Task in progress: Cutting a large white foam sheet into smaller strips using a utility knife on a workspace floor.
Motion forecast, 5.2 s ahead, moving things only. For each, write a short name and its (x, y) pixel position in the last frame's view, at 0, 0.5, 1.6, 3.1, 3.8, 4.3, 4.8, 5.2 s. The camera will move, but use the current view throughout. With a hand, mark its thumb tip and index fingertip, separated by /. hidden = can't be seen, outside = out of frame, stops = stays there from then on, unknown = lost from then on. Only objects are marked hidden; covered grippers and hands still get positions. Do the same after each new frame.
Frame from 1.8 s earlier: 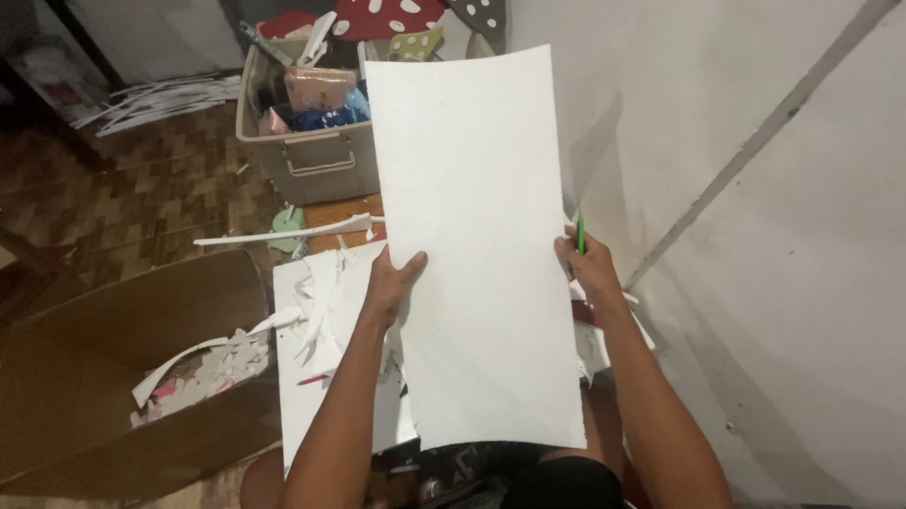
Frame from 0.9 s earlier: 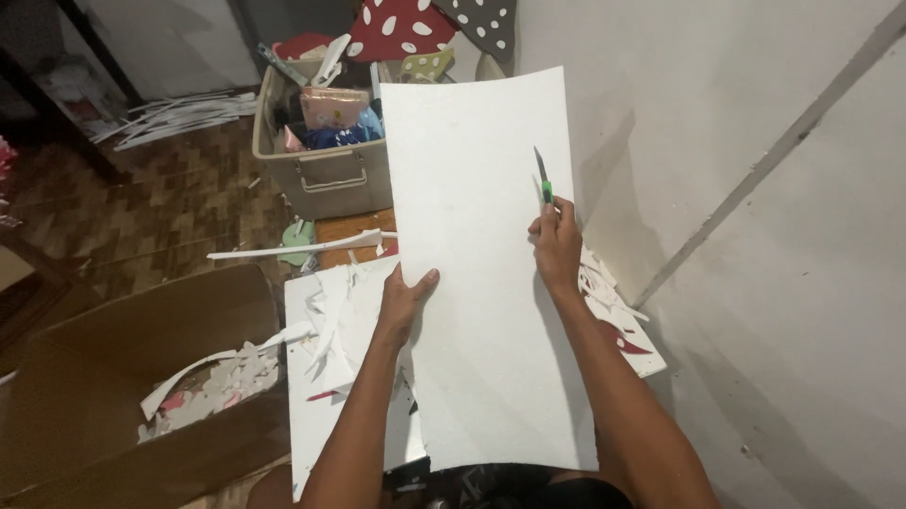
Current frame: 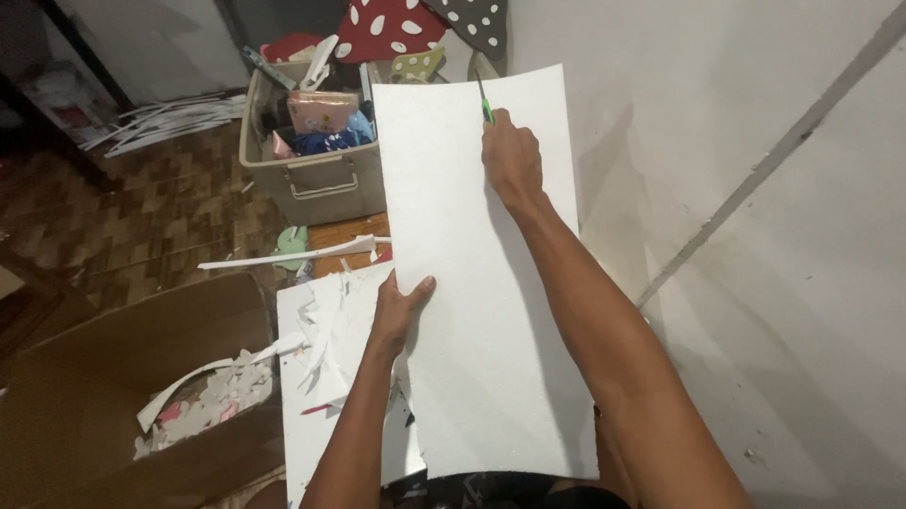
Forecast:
large white foam sheet: (487, 280) (479, 287) (482, 364) (487, 365) (489, 367) (485, 370) (480, 374) (495, 344)
green utility knife: (487, 109) (471, 112) (478, 229) (482, 228) (485, 228) (484, 252) (499, 372) (509, 329)
left hand: (441, 272)/(430, 269) (438, 281)/(423, 266) (445, 334)/(418, 317) (445, 325)/(416, 303) (443, 326)/(415, 303) (447, 326)/(418, 304) (443, 327)/(412, 315) (457, 409)/(448, 387)
right hand: (496, 125)/(497, 120) (481, 130)/(484, 127) (486, 237)/(486, 235) (491, 245)/(496, 245) (493, 243)/(499, 245) (491, 261)/(495, 267) (508, 392)/(509, 384) (512, 352)/(517, 340)

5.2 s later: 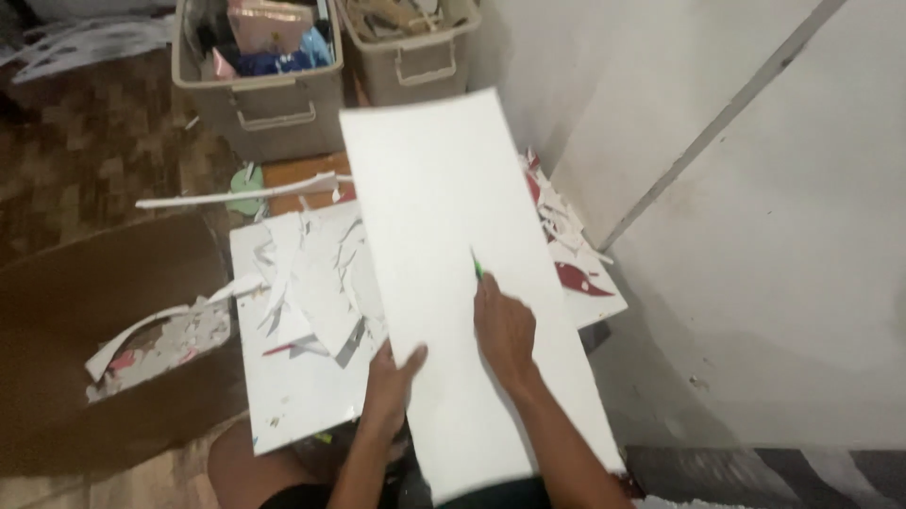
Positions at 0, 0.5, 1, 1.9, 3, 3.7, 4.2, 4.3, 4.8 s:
large white foam sheet: (464, 283) (451, 272) (470, 256) (430, 205) (391, 245) (237, 221) (293, 226) (275, 195) (306, 231)
green utility knife: (478, 269) (471, 276) (496, 373) (588, 381) (546, 248) (550, 256) (533, 249) (518, 266) (546, 286)
left hand: (425, 346)/(415, 326) (412, 307)/(385, 295) (410, 303)/(404, 292) (410, 249)/(405, 237) (373, 295)/(342, 279) (376, 253)/(359, 248) (379, 252)/(365, 245) (354, 240)/(339, 234) (213, 235)/(199, 236)
right hand: (482, 291)/(486, 280) (478, 294)/(482, 285) (500, 400)/(505, 379) (583, 400)/(578, 381) (534, 254)/(544, 255) (532, 251)/(534, 244) (512, 247)/(517, 242) (500, 262)/(503, 257) (526, 282)/(522, 278)

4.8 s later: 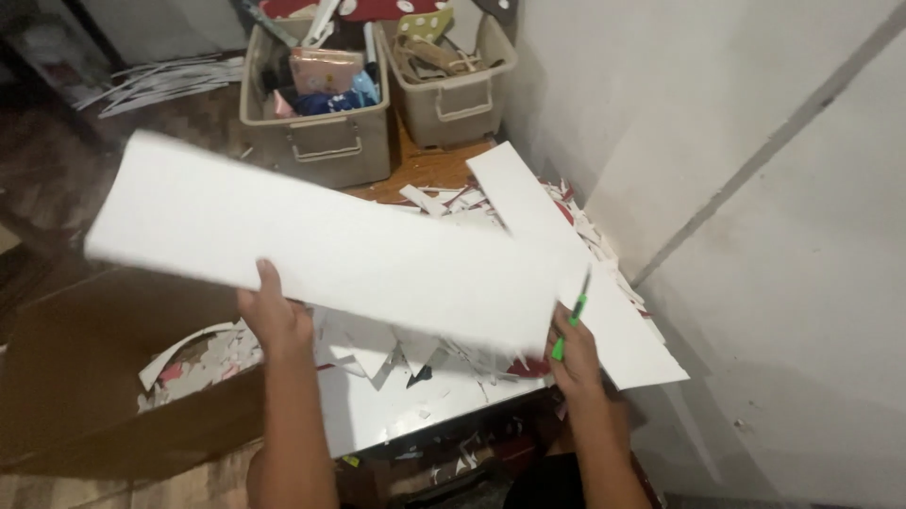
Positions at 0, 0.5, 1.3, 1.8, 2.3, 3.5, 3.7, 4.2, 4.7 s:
large white foam sheet: (347, 254) (410, 278) (352, 266) (371, 269) (388, 287) (433, 304) stops
green utility knife: (576, 311) (563, 261) (601, 261) (587, 316) (561, 306) (524, 263) (498, 198) (414, 124) (411, 124)
left hand: (265, 257)/(252, 258) (359, 222)/(336, 208) (435, 273)/(439, 259) (213, 277)/(247, 257) (320, 184)/(306, 177) (390, 219)/(377, 203) (391, 219)/(379, 204) (396, 217)/(383, 201) (404, 220)/(387, 202)
right hand: (556, 307)/(551, 303) (543, 265)/(545, 259) (577, 257)/(571, 254) (579, 304)/(576, 288) (547, 308)/(555, 292) (519, 277)/(522, 260) (497, 215)/(501, 196) (424, 145)/(422, 127) (426, 146)/(422, 131)

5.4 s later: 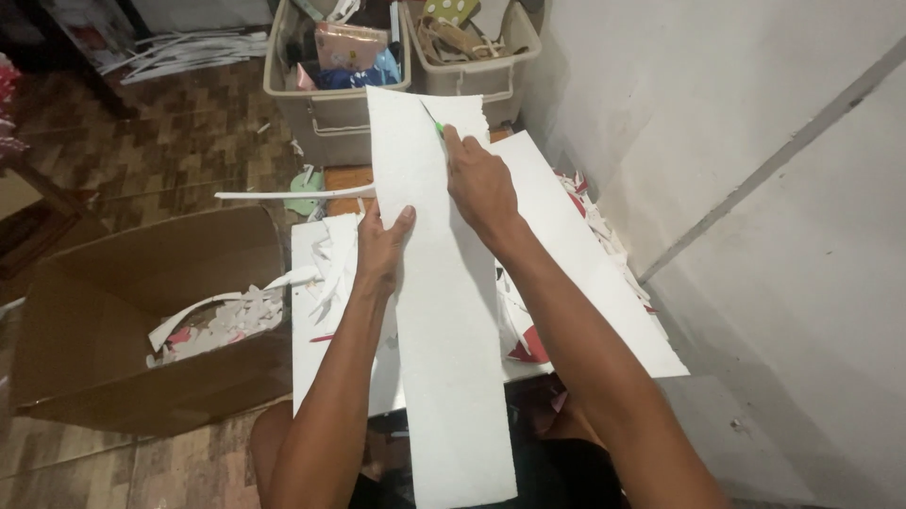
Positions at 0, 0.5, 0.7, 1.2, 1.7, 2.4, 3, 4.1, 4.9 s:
large white foam sheet: (446, 290) (439, 291) (436, 295) (446, 296) (439, 279) (482, 276) (476, 241) (489, 249) (461, 253)
green utility knife: (439, 129) (455, 193) (459, 227) (474, 253) (476, 282) (517, 297) (516, 331) (550, 246) (541, 253)
tapered white foam offcut: hidden hidden hidden hidden hidden hidden hidden (531, 154) (567, 206)
left hand: (416, 206)/(400, 187) (411, 205)/(393, 187) (408, 206)/(389, 190) (446, 277)/(403, 263) (434, 274)/(405, 259) (479, 287)/(440, 279) (468, 281)/(439, 274) (486, 294)/(450, 280) (466, 305)/(431, 296)
right hand: (456, 155)/(450, 134) (466, 220)/(464, 195) (470, 255)/(470, 232) (478, 276)/(482, 258) (481, 309)/(483, 288) (516, 316)/(523, 301) (517, 351)/(521, 335) (533, 250)/(538, 255) (520, 255)/(513, 261)

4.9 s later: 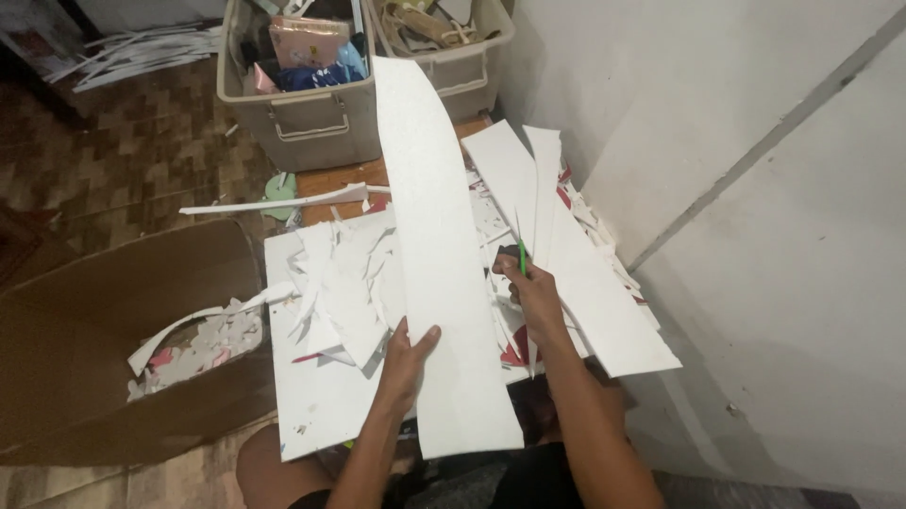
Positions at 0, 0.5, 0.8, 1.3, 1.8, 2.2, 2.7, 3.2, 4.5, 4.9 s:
large white foam sheet: (439, 262) (403, 216) (381, 186) (317, 174) (336, 312) (436, 292) (422, 256) (443, 280) stops
green utility knife: (522, 254) (516, 296) (514, 323) (548, 290) (557, 239) (584, 139) (550, 146) (489, 117) (480, 110) (476, 127)
left hand: (447, 319)/(410, 308) (427, 266)/(381, 264) (404, 237)/(365, 231) (389, 260)/(368, 249) (482, 351)/(483, 334) (433, 250)/(385, 216) (423, 202)/(401, 183) (441, 233)/(422, 213) stops
right hand: (501, 258)/(494, 264) (492, 303)/(489, 302) (489, 335)/(490, 324) (521, 300)/(524, 284) (531, 232)/(534, 231) (549, 132)/(553, 138) (538, 156)/(535, 154) (492, 131)/(489, 120) (485, 124)/(485, 121) (479, 143)/(481, 137)

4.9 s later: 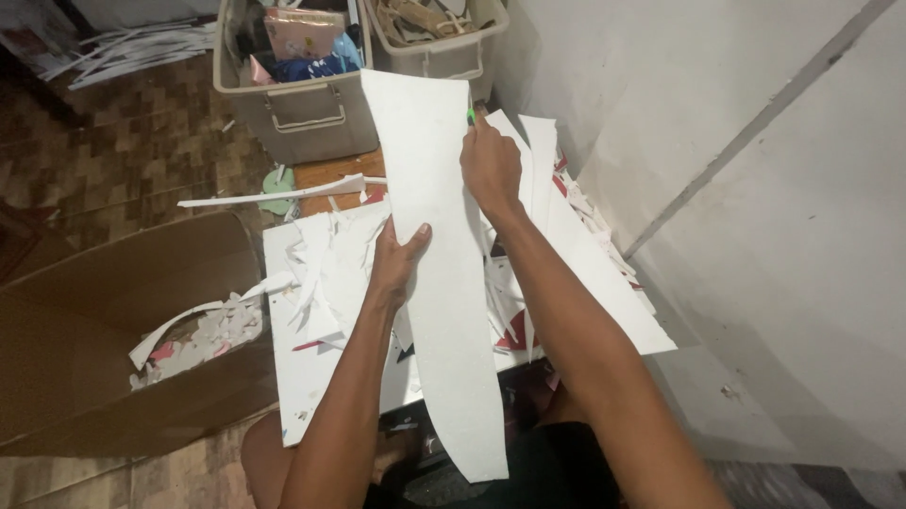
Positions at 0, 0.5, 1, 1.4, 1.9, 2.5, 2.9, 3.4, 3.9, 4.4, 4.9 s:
large white foam sheet: (443, 269) (440, 270) (439, 269) (436, 271) (455, 271) (443, 264) (446, 248) (451, 221) (437, 171) (432, 167) (437, 160)
green utility knife: (471, 115) (463, 147) (461, 190) (458, 239) (476, 259) (465, 277) (471, 303) (485, 299) (465, 264) (466, 307) (477, 323)
left hand: (439, 222)/(417, 201) (439, 223)/(415, 201) (440, 222)/(418, 203) (435, 223)/(414, 206) (448, 281)/(424, 278) (431, 295)/(427, 287) (430, 279)/(423, 273) (451, 241)/(425, 235) (437, 268)/(422, 266) (424, 254)/(420, 252) (429, 238)/(427, 237)
right hand: (475, 129)/(477, 124) (467, 164)/(472, 156) (467, 208)/(469, 197) (460, 261)/(465, 247) (477, 279)/(483, 263) (467, 300)/(472, 280) (474, 327)/(478, 305) (486, 320)/(490, 299) (470, 289)/(474, 267) (472, 333)/(473, 307) (483, 352)/(485, 325)

